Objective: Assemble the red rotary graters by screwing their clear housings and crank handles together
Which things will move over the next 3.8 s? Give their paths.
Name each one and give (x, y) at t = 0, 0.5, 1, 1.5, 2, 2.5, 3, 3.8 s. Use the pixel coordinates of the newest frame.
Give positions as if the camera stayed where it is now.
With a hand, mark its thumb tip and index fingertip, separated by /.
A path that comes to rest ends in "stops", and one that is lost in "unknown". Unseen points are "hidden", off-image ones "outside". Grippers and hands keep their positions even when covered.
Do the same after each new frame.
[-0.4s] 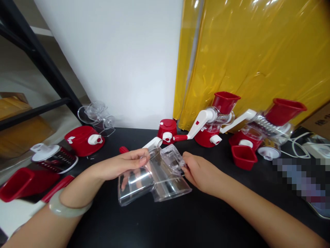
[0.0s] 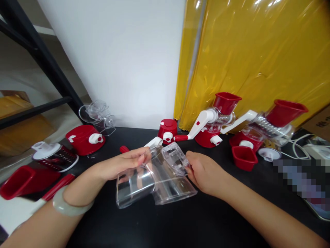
clear plastic grater housing: (157, 176) (157, 178) (159, 180) (160, 180) (147, 165) (150, 164) (151, 161) (146, 158)
black and yellow screwdriver: (208, 166) (208, 166) (208, 166) (208, 166) (208, 166) (208, 166) (184, 175) (223, 161)
left hand: (147, 158)/(146, 166) (146, 162)/(147, 170) (146, 161)/(146, 169) (147, 165)/(148, 171) (139, 163)/(142, 159) (142, 163)/(144, 158) (143, 172)/(142, 159) (145, 165)/(134, 156)
right hand: (185, 165)/(188, 172) (186, 166)/(190, 173) (187, 168)/(191, 172) (187, 168)/(182, 170) (192, 156)/(188, 161) (196, 157)/(193, 162) (190, 170)/(189, 166) (231, 171)/(229, 163)

